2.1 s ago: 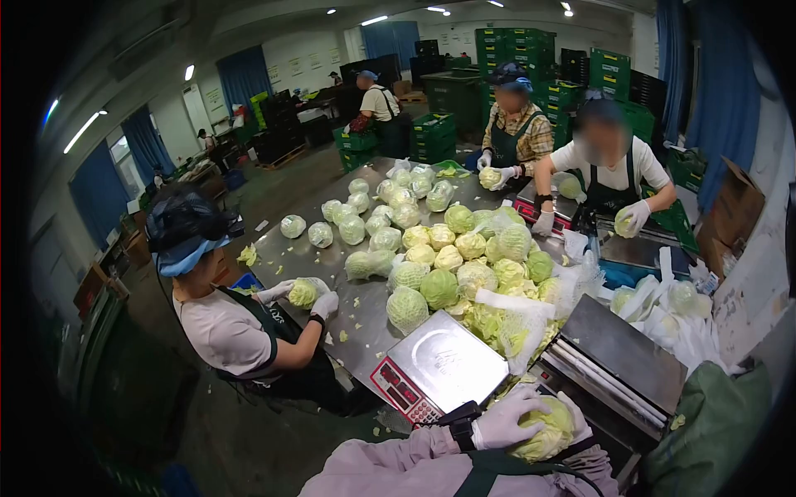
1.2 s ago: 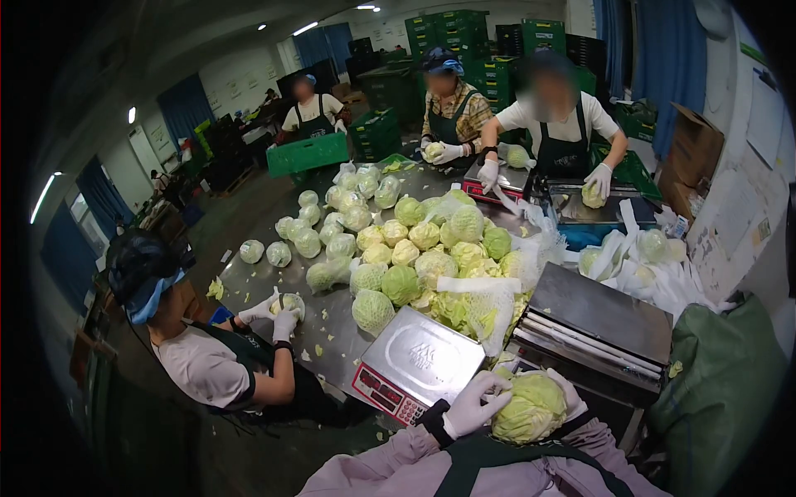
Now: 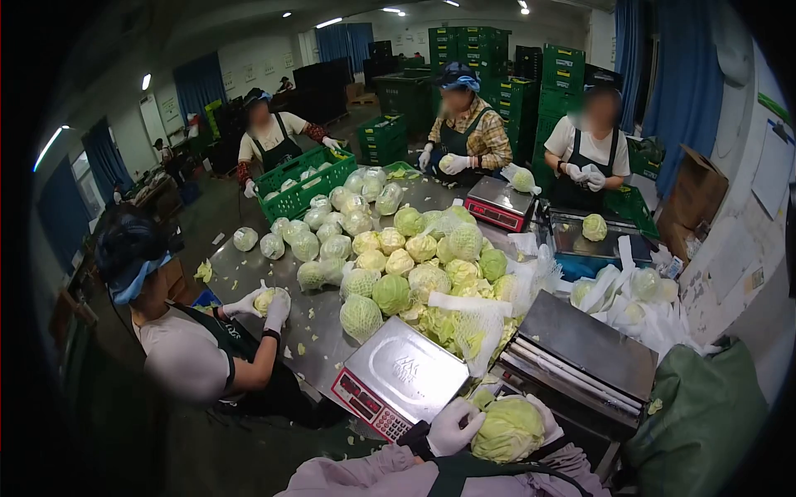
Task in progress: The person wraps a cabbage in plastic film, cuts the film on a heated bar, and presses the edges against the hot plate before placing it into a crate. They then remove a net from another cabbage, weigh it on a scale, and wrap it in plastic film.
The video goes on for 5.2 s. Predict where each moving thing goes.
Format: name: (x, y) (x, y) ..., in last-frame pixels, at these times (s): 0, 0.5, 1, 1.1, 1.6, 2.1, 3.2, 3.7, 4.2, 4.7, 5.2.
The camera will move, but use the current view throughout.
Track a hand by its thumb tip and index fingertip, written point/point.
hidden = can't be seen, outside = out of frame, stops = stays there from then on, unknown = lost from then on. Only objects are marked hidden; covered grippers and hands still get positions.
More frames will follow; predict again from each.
pale green cabbage: (507, 430) (508, 433) (511, 431) (509, 430) (509, 432) (510, 434) (509, 412) (473, 424) (496, 432) stops
left hand: (482, 415)/(478, 419) (490, 421)/(481, 423) (486, 432)/(477, 433) (484, 427)/(484, 421) (482, 427)/(481, 422) (470, 440)/(471, 437) (486, 397)/(500, 377) (463, 395)/(488, 392) (518, 393)/(526, 415) (521, 393)/(528, 413) (514, 393)/(523, 413)
right hand: (528, 395)/(500, 400) (529, 398)/(501, 402) (531, 398)/(505, 400) (531, 398)/(505, 400) (530, 398)/(505, 400) (531, 399)/(504, 401) (549, 401)/(537, 378) (498, 432)/(500, 395) (535, 443)/(531, 425) (525, 447)/(517, 427) (536, 436)/(532, 431)

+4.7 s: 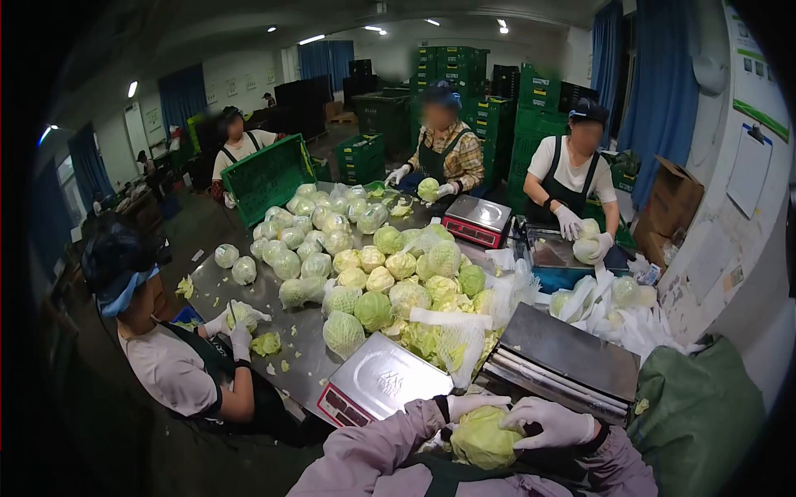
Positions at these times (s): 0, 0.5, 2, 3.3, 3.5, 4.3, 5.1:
pale green cabbage: (485, 437) (486, 434) (457, 434) (453, 435) (449, 440) (464, 444) (460, 441)
left hand: (507, 398)/(515, 417) (500, 399)/(510, 418) (428, 401)/(458, 408) (445, 413)/(454, 407) (453, 408)/(464, 413) (482, 413)/(487, 420) (465, 402)/(476, 414)
right hand: (516, 446)/(506, 428) (526, 436)/(521, 431) (479, 448)/(482, 409) (485, 437)/(491, 406) (486, 440)/(489, 410) (497, 445)/(494, 435) (531, 415)/(532, 408)

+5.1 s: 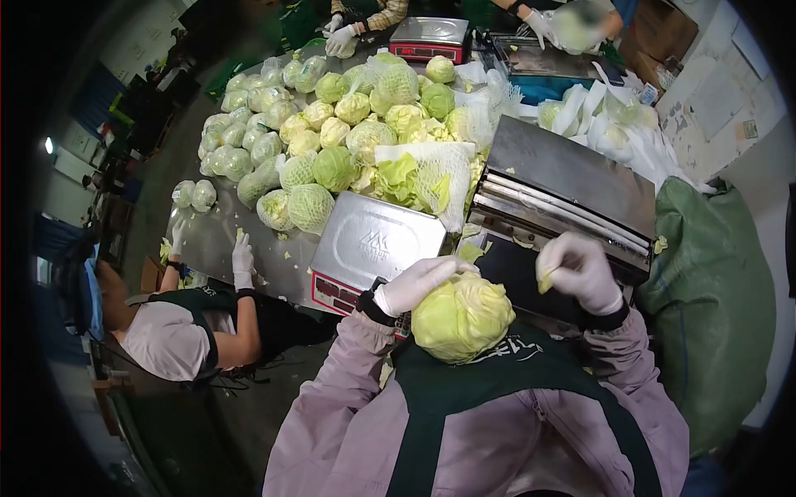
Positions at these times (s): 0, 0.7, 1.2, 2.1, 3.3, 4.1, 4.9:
pale green cabbage: (461, 318) (458, 311) (454, 309) (447, 301) (426, 306) (435, 302) (441, 302)
left hand: (454, 264)/(475, 274) (441, 255)/(468, 271) (436, 251)/(465, 266) (421, 272)/(445, 265) (419, 266)/(444, 269) stops
right hand: (549, 275)/(548, 265) (502, 289)/(493, 282) (492, 303)/(475, 258) (481, 300)/(479, 265) (436, 325)/(422, 305) (470, 295)/(468, 284) (475, 295)/(481, 292)

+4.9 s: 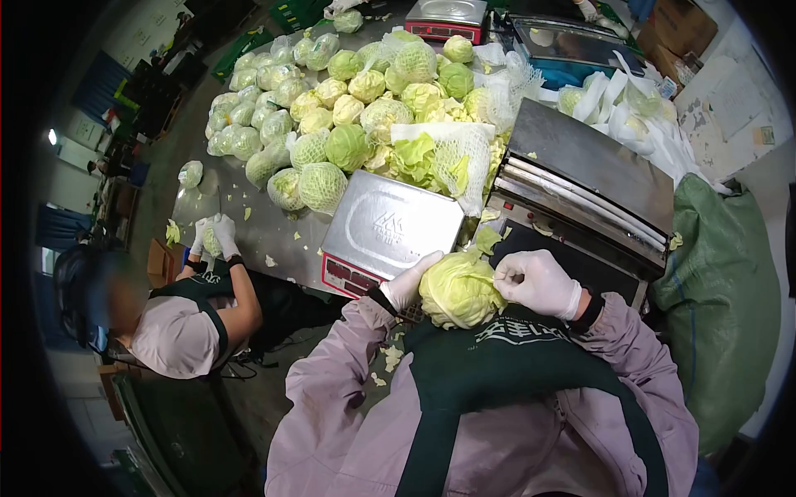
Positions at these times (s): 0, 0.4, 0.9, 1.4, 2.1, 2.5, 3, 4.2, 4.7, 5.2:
small torn cabbage leaf piece: hidden (501, 290) (516, 215) (417, 210) stops
left hand: (442, 253)/(465, 262) (429, 255)/(457, 264) (429, 254)/(460, 264) (435, 250)/(461, 260) (433, 256)/(458, 264) (422, 262)/(457, 258) (426, 289)/(447, 255) (459, 281)/(472, 251) (460, 285)/(474, 255) (458, 286)/(472, 260)
right hand: (499, 287)/(505, 283) (497, 302)/(507, 288) (512, 266)/(512, 226) (471, 289)/(469, 281) (491, 286)/(488, 257) (519, 277)/(518, 257) (544, 277)/(548, 261) (498, 270)/(487, 261) (506, 270)/(493, 269) (504, 281)/(493, 281)

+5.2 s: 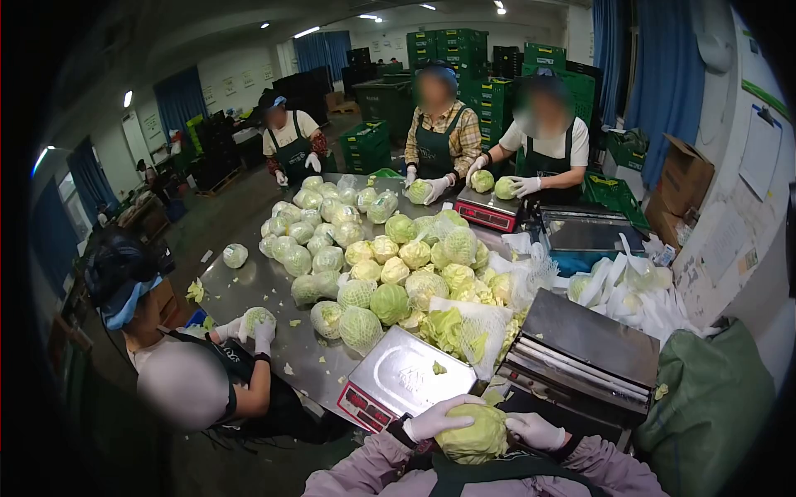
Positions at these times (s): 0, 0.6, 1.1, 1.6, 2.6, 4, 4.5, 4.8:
pale green cabbage: (473, 432) (472, 431) (468, 435) (454, 436) (424, 406) (452, 434) (453, 429) (441, 434)
left hand: (472, 420)/(484, 405) (468, 417)/(480, 402) (460, 420)/(474, 407) (429, 412)/(447, 413) (385, 396)/(420, 387) (425, 406)/(458, 402) (425, 407)/(459, 403) (416, 405)/(451, 406)
right hand: (505, 424)/(495, 425) (508, 425)/(494, 418) (500, 439)/(486, 429) (502, 443)/(487, 429) (451, 418)/(444, 392) (518, 317)/(525, 302) (494, 419)/(486, 412) (503, 357)/(503, 333)

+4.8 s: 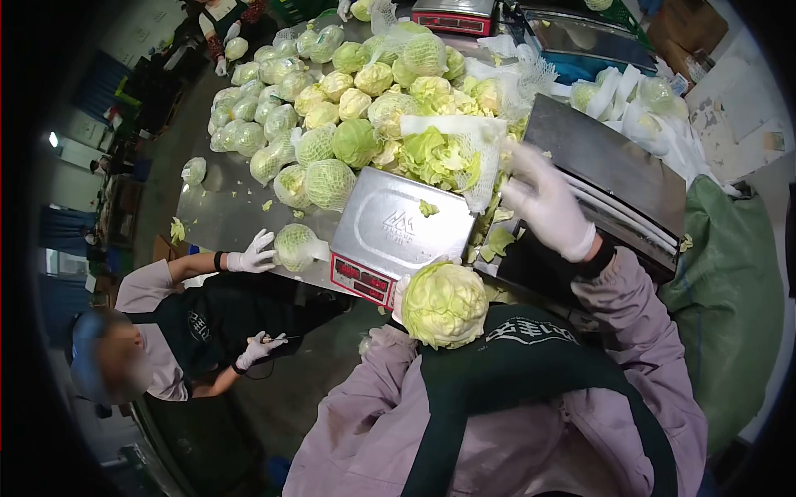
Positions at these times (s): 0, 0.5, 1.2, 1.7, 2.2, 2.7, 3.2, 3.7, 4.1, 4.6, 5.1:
pale green cabbage: (444, 304) (449, 301) (448, 251) (449, 255) (442, 261) (449, 265) (464, 309) (486, 320) (496, 315) (498, 313) (502, 318)
left hand: (405, 274)/(449, 263) (415, 268)/(456, 263) (405, 260)/(439, 254) (423, 282)/(430, 258) (430, 292)/(414, 244) (439, 301)/(411, 233) (433, 336)/(434, 232) (440, 288)/(476, 246) (458, 275)/(493, 242) (476, 257)/(506, 243) (496, 246)/(529, 239)
right hand: (505, 198)/(499, 161) (495, 307)/(498, 285) (473, 281)/(471, 222) (486, 258)/(478, 230) (488, 236)/(468, 254) (501, 244)/(486, 235) (514, 324)/(491, 268) (521, 314)/(519, 293) (515, 310)/(504, 277) (518, 292)/(512, 281) (521, 298)/(511, 285)

